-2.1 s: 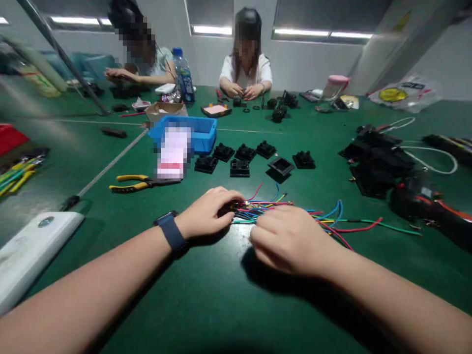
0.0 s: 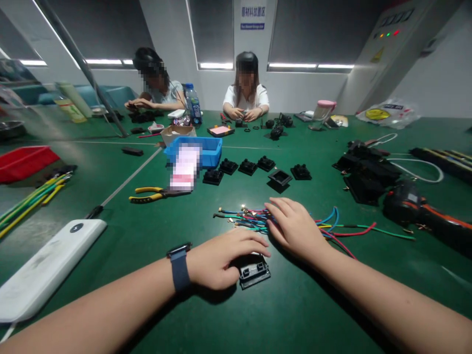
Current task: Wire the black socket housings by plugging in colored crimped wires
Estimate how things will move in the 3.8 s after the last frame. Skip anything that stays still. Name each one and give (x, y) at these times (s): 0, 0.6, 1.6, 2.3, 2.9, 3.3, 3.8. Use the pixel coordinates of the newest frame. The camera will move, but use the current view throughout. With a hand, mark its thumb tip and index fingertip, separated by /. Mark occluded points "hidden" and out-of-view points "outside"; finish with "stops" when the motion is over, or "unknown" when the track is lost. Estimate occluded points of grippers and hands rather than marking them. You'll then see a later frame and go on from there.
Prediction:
black square socket housing: (253, 269) (252, 265) (252, 265) (252, 265) (252, 265) (252, 267) (252, 250)
blue crimped wire: hidden hidden hidden (267, 227) (268, 239) (278, 233) (269, 240)
left hand: (234, 273)/(273, 262) (236, 232)/(239, 231) (245, 237)/(247, 237) (246, 228)/(245, 223) (243, 239)/(249, 237) (256, 260)/(253, 234) (252, 262)/(253, 238)
right hand: (269, 222)/(264, 208) (278, 224)/(269, 209) (269, 247)/(262, 235) (279, 231)/(275, 231) (261, 240)/(258, 241) (268, 235)/(268, 237) (272, 242)/(268, 244)

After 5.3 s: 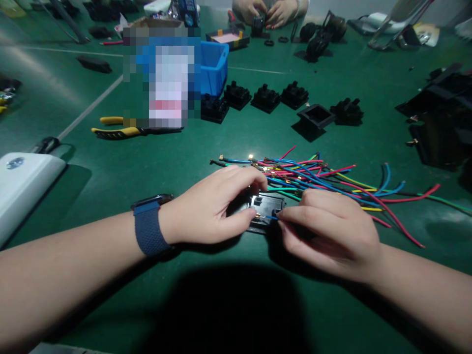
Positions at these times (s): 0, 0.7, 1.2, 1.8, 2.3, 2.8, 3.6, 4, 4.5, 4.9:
left hand: (252, 210)/(267, 194) (250, 209)/(265, 194) (251, 210)/(265, 194) (254, 215)/(266, 199) (258, 219)/(257, 216) (257, 219)/(254, 222) (259, 222)/(263, 220) (258, 221)/(259, 221) (256, 221)/(260, 221) (255, 218)/(257, 222)
right hand: (283, 223)/(277, 227) (282, 226)/(280, 228) (280, 225)/(276, 225) (277, 221)/(272, 219) (278, 225)/(271, 225) stops

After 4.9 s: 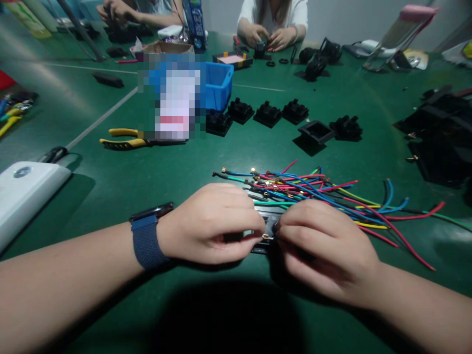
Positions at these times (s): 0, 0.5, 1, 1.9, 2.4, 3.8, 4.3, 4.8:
blue crimped wire: (274, 238) (274, 239) (274, 239) (283, 241) (289, 243) (292, 242) stops
left hand: (258, 236)/(261, 240) (259, 239)/(263, 245) (259, 237)/(263, 245) (260, 251)/(264, 246) (260, 251)/(263, 250) (256, 240)/(258, 232) (265, 236)/(257, 232) (265, 236)/(259, 234)

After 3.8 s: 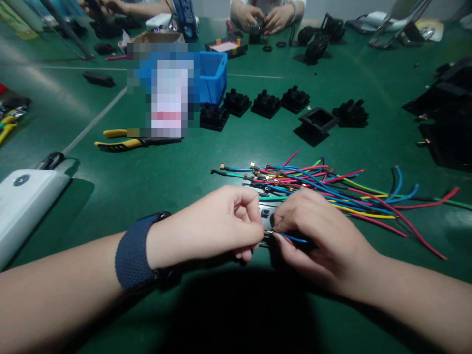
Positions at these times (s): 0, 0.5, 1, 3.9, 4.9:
blue crimped wire: (294, 238) (293, 239) (295, 238) (276, 235) (275, 230)
left hand: (257, 237)/(258, 229) (266, 233)/(258, 229) (266, 233)/(259, 231) (300, 341)/outside (259, 215)/(254, 225)

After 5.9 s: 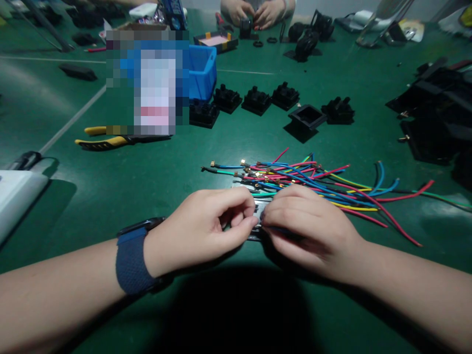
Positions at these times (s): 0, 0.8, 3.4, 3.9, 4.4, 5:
black square socket housing: (257, 220) (256, 220) (265, 223) stops
blue crimped wire: hidden hidden (307, 240) (314, 242) (297, 236) (311, 238)

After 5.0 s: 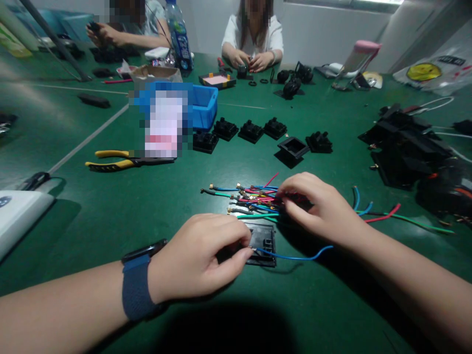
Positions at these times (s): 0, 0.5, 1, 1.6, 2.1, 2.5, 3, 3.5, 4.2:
black square socket housing: (260, 244) (259, 244) (250, 250) (253, 250) (256, 247) stops
blue crimped wire: (296, 258) (294, 258) (285, 262) (290, 269) (280, 281) (269, 266) (267, 263) stops
black crimped wire: hidden hidden hidden (283, 201) (270, 225) (271, 242) (272, 252) stops
left hand: (248, 249)/(244, 253) (250, 253)/(249, 249) (242, 255)/(239, 259) (248, 264)/(263, 260) (249, 265)/(268, 261) (251, 262)/(256, 267) (249, 260)/(249, 267) (249, 261)/(250, 266) (252, 258)/(248, 265)
right hand: (287, 202)/(279, 201) (273, 205)/(266, 200) (274, 209)/(276, 209) (286, 206)/(277, 204) (268, 227)/(267, 237) (264, 236)/(276, 246) (271, 261)/(291, 256) stops

